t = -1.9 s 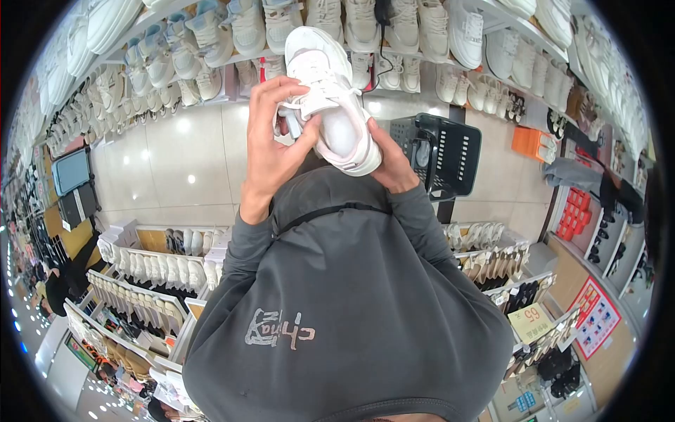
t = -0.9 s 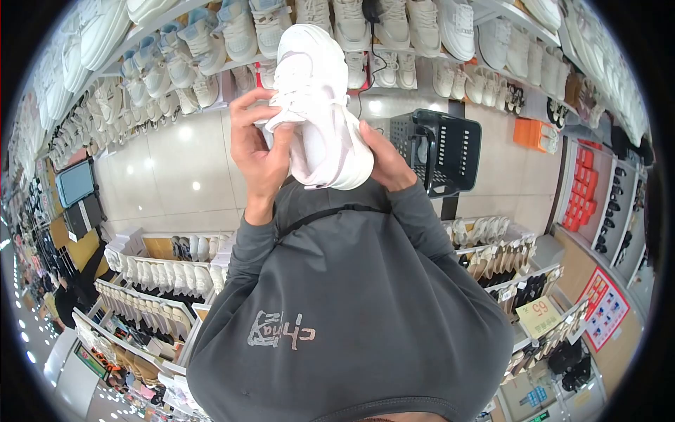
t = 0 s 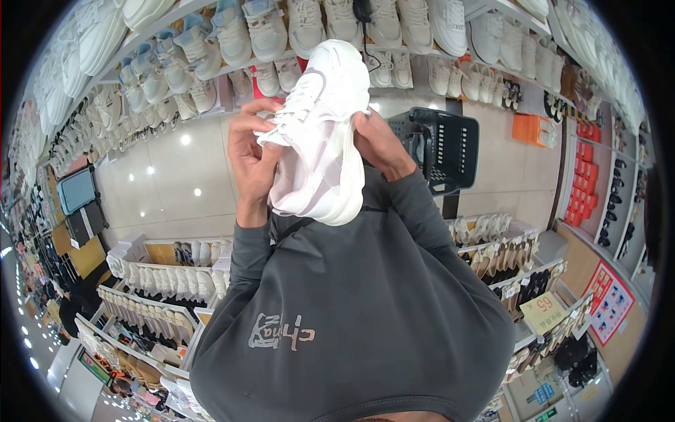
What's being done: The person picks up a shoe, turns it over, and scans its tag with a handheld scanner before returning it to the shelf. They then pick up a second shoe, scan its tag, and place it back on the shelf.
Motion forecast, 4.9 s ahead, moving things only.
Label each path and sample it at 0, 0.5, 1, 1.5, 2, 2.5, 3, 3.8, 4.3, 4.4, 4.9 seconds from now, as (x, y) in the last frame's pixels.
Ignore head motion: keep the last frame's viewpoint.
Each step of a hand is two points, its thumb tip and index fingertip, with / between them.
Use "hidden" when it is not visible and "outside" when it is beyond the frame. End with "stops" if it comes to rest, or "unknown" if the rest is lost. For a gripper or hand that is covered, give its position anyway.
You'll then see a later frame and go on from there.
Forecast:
white sneaker with lilac trim: (320, 131) (329, 139) (335, 134) (347, 116) (370, 113) (360, 113) (331, 103) (275, 103) (302, 111) (305, 112) (322, 106)
left hand: (283, 138)/(268, 125) (291, 139)/(281, 117) (296, 134)/(295, 103) (268, 126)/(297, 106) (293, 146)/(325, 122) (318, 124)/(359, 121) (302, 113)/(337, 107) (317, 127)/(309, 103) (281, 124)/(294, 102) (285, 125)/(300, 103) (306, 126)/(314, 104)
right hand: (354, 113)/(332, 98) (369, 111)/(345, 100) (375, 103)/(358, 95) (394, 90)/(377, 82) (418, 79)/(374, 66) (393, 80)/(348, 67) (355, 83)/(330, 74) (317, 117)/(333, 76) (347, 115)/(358, 79) (351, 117)/(360, 79) (366, 111)/(370, 75)

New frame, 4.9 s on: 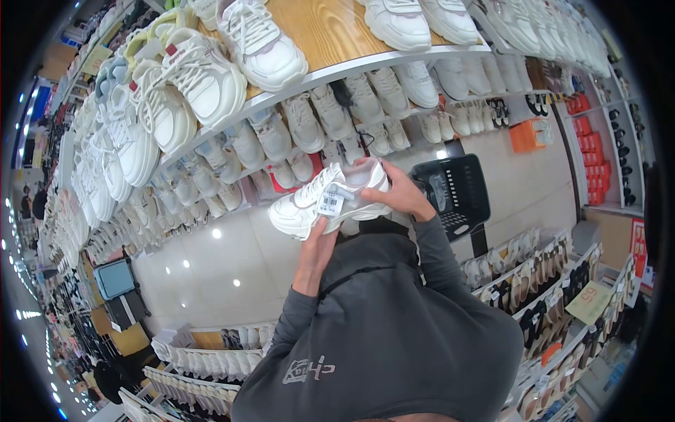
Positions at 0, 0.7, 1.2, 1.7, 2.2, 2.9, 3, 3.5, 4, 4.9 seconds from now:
white sneaker with lilac trim: (329, 198) (323, 148) (311, 120) (307, 122) (308, 141) (282, 177) (274, 180) (253, 191) stops
black handheld barcode scanner: (342, 93) (342, 93) (336, 91) (334, 90) (353, 105) (340, 178) (334, 183) (335, 194) stops
left hand: (321, 217)/(324, 196) (316, 154)/(316, 145) (320, 124)/(292, 126) (316, 125)/(288, 129) (311, 144)/(298, 141) (290, 189)/(280, 176) (285, 193)/(273, 181) (268, 203)/(256, 193) (271, 206)/(258, 196) (275, 203)/(260, 193)
right hand: (362, 195)/(359, 164) (351, 116)/(351, 110) (335, 93)/(345, 85) (333, 94)/(345, 85) (361, 133)/(367, 117) (337, 199)/(342, 197) (330, 205)/(336, 201) (326, 223)/(328, 219) (324, 223)/(323, 222) (323, 217)/(322, 218)

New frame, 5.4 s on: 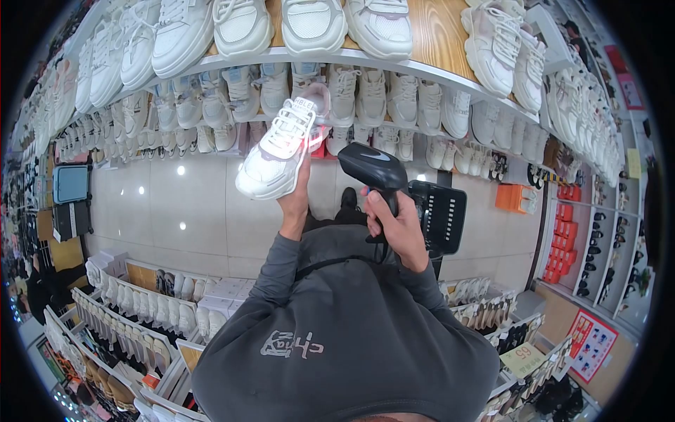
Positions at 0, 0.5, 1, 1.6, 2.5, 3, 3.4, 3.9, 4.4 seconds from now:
white sneaker with lilac trim: (283, 143) (285, 145) (288, 145) (287, 144) (290, 144) (325, 128) (351, 103) (341, 87) (350, 95)
black handheld barcode scanner: (376, 174) (369, 171) (368, 169) (366, 167) (373, 167) (401, 141) (411, 96) (404, 89) (397, 84)
left hand: (307, 161)/(291, 145) (309, 163)/(292, 147) (309, 163)/(298, 147) (312, 163)/(295, 147) (295, 158)/(281, 146) (332, 140)/(311, 132) (358, 113)/(332, 101) (356, 98)/(321, 85) (361, 108)/(335, 97)

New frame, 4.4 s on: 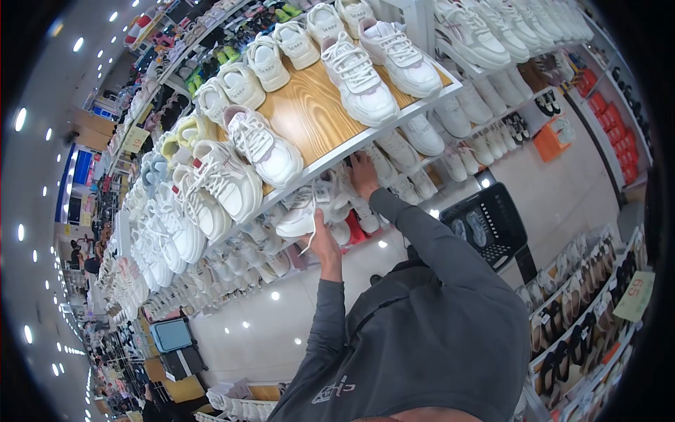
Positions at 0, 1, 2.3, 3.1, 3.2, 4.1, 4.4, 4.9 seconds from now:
white sneaker with lilac trim: (308, 208) (331, 244) (343, 243) (358, 244) (359, 244) (362, 258) (364, 263) (347, 252)
left hand: (318, 213)/(302, 214) (321, 259)/(321, 244) (309, 279)/(307, 254) (285, 291)/(316, 259) (289, 292)/(318, 260) (324, 279)/(353, 265) (341, 289)/(359, 260) (337, 279)/(339, 251)
right hand: (349, 167)/(353, 155) (364, 238)/(362, 224) (387, 227)/(380, 214) (404, 218)/(393, 204) (403, 219)/(392, 205) (390, 217)/(375, 211) (383, 216)/(364, 217) (366, 237)/(355, 232)

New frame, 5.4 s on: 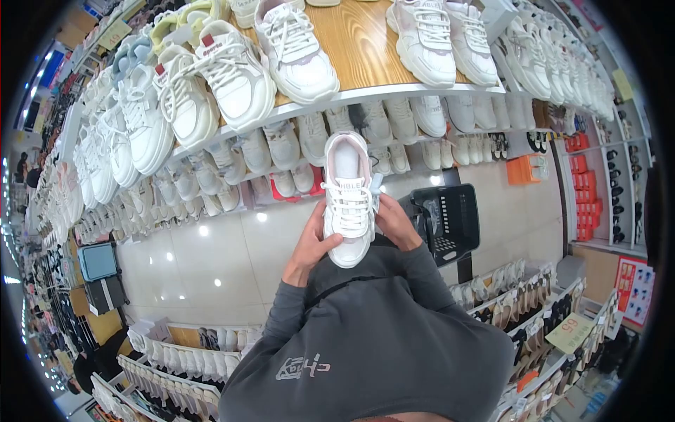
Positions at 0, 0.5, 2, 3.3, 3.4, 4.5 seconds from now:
white sneaker with lilac trim: (348, 200) (362, 191) (361, 192) (371, 183) (371, 183) (412, 161)
left hand: (345, 236)/(336, 194) (361, 233)/(348, 186) (359, 226)/(348, 187) (369, 220)/(354, 189) (376, 213)/(362, 182) (425, 210)/(399, 156)
right hand: (369, 201)/(357, 188) (393, 206)/(382, 189) (418, 171)/(415, 169) (366, 233)/(357, 203) (397, 216)/(403, 185) (411, 224)/(456, 173)

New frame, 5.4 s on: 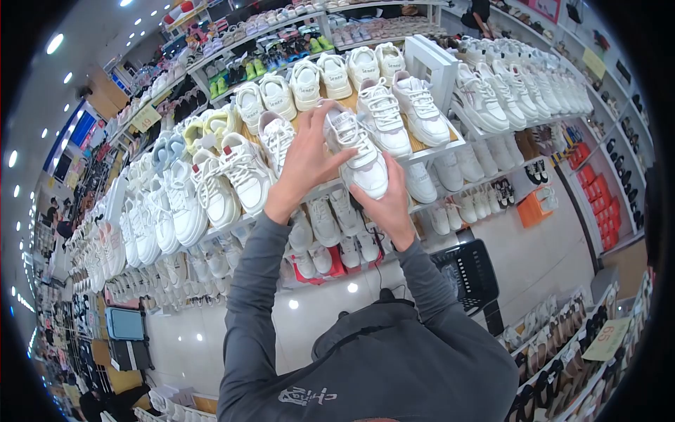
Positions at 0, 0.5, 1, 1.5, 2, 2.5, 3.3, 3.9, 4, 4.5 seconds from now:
white sneaker with lilac trim: (355, 151) (351, 145) (351, 145) (348, 146) (342, 144) (339, 142) stops
left hand: (352, 149)/(330, 104) (334, 131)/(322, 131) (325, 162)/(313, 173) (349, 132)/(334, 111) (335, 123)/(333, 109) (329, 115)/(327, 101) (320, 188)/(324, 148) (323, 202)/(325, 162) (323, 212)/(321, 180) (346, 287)/(346, 278)
right hand: (356, 190)/(389, 153) (354, 184)/(386, 151) (356, 182)/(384, 153) (348, 183)/(382, 151) (339, 181)/(377, 149) (343, 182)/(369, 149) (340, 181)/(365, 151) (343, 185)/(368, 158) (349, 192)/(372, 166) (357, 221)/(356, 217)

